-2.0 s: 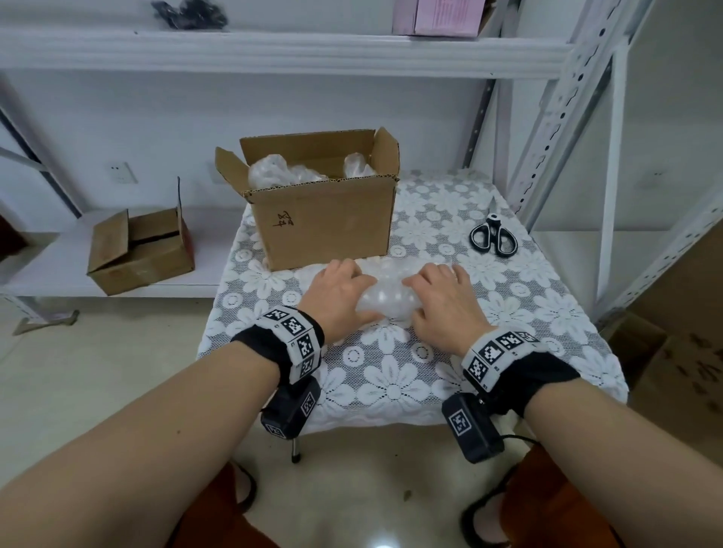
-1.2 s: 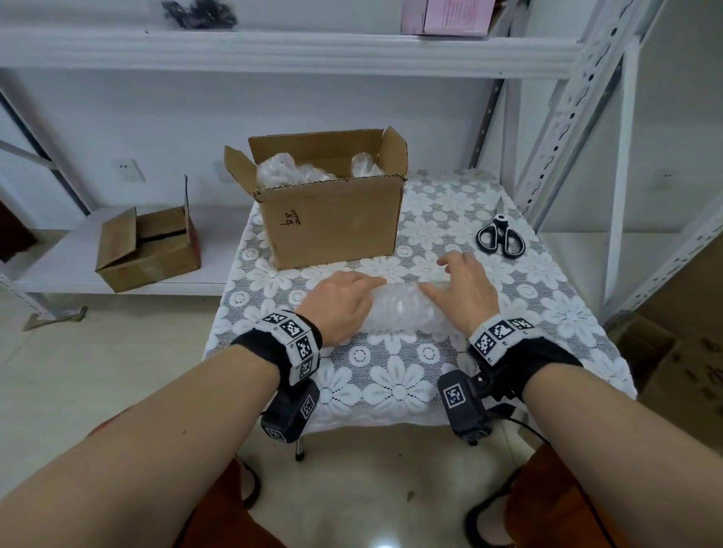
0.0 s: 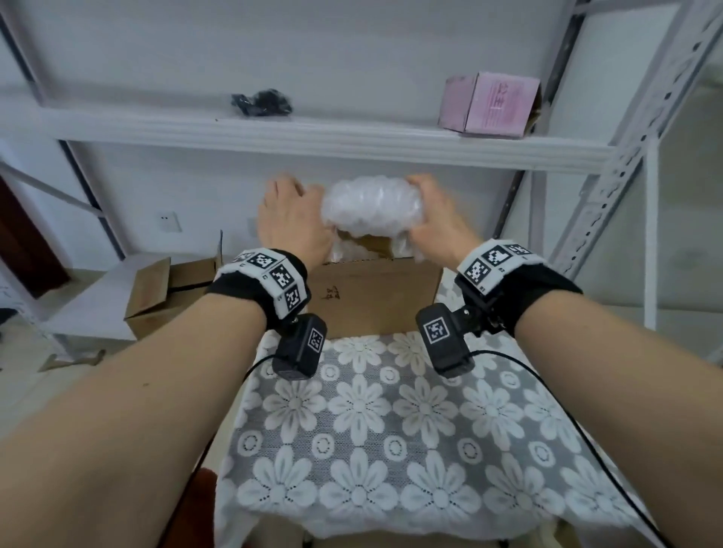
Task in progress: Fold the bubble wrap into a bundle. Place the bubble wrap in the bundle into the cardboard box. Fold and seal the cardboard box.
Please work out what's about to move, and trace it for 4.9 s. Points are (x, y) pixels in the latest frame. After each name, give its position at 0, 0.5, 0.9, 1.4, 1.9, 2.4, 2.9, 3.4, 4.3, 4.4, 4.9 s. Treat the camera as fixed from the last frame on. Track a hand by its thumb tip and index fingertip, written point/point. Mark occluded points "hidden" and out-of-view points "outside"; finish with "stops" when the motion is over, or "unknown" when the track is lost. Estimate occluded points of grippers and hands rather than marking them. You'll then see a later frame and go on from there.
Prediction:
clear bubble wrap: (372, 207) (359, 233) (365, 244) (363, 248) (366, 251) (359, 241) (362, 247) (379, 245) (350, 246) (350, 245) (326, 242)
brown cardboard box with handwritten mark: (371, 288) (371, 288) (371, 288) (371, 288) (371, 288) (371, 288) (386, 296) (389, 298) (386, 301) (385, 302) (367, 300)
left hand: (326, 219)/(316, 191) (335, 262)/(348, 211) (332, 252)/(340, 230) (352, 262)/(358, 254) (357, 270)/(362, 258) (369, 263)/(367, 233) (426, 280)/(401, 254) (424, 282)/(401, 256) (418, 289)/(394, 256) (419, 289)/(394, 250) (368, 277)/(359, 242)
right hand: (407, 229)/(405, 182) (395, 258)/(400, 227) (392, 252)/(383, 228) (376, 258)/(383, 251) (378, 266)/(381, 256) (381, 263)/(383, 256) (427, 236)/(415, 235) (435, 238)/(434, 233) (398, 242)/(383, 225) (395, 239)/(390, 225) (340, 245)/(341, 238)

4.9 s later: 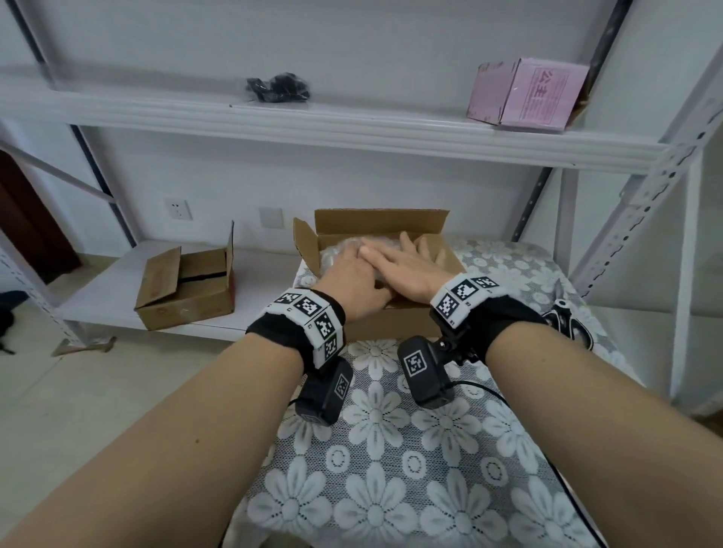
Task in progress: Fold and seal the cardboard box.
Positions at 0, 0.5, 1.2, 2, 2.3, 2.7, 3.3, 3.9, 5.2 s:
clear bubble wrap: (350, 247) (338, 257) (361, 248) (377, 246) (377, 246) (377, 246) (377, 246) (377, 246) hidden
brown cardboard box with handwritten mark: (390, 310) (363, 302) (363, 302) (376, 305) (383, 298) (385, 288) (384, 288) (379, 291) (386, 297)
left hand: (390, 283)/(382, 245) (327, 254)/(281, 222) (350, 267)/(347, 258) (382, 291)/(368, 272) (388, 275)/(371, 266) (376, 252)/(358, 256) (379, 239)/(371, 238) (376, 248)/(370, 243) (401, 282)/(385, 237)
right hand: (362, 248)/(362, 239) (346, 261)/(355, 251) (354, 263)/(353, 253) (359, 279)/(370, 249) (378, 271)/(387, 262) (399, 237)/(414, 235) (400, 242)/(411, 246) (397, 264)/(396, 262) (410, 261)/(401, 258)

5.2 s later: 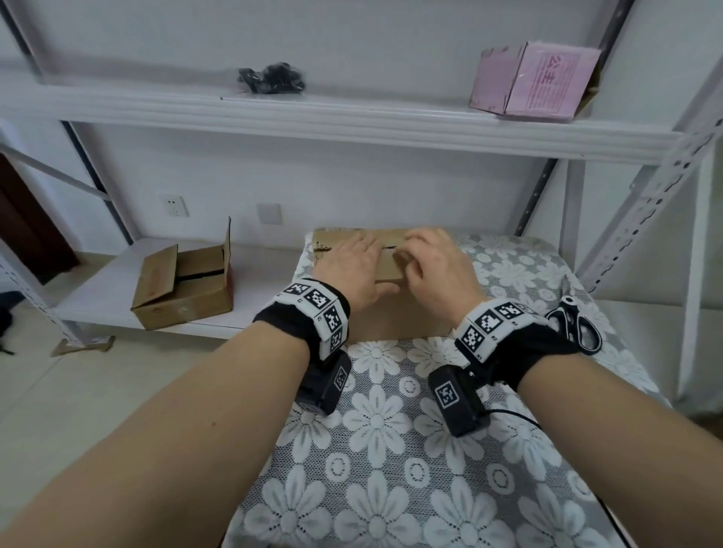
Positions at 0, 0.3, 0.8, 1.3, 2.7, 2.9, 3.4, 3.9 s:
brown cardboard box with handwritten mark: (386, 298) (386, 300) (388, 303) (396, 303) (412, 304) (418, 302) (429, 304) (428, 308)
left hand: (402, 282)/(384, 234) (400, 281)/(381, 235) (400, 305)/(376, 225) (408, 302)/(399, 224) (413, 311)/(419, 240) (419, 314)/(424, 242) (428, 315)/(441, 244) (429, 311)/(426, 242)
right hand: (411, 260)/(402, 257) (396, 241)/(395, 232) (386, 241)/(386, 230) (409, 232)/(407, 230) (422, 240)/(417, 247) (437, 243)/(431, 244) (450, 254)/(453, 238) (448, 258)/(448, 237)

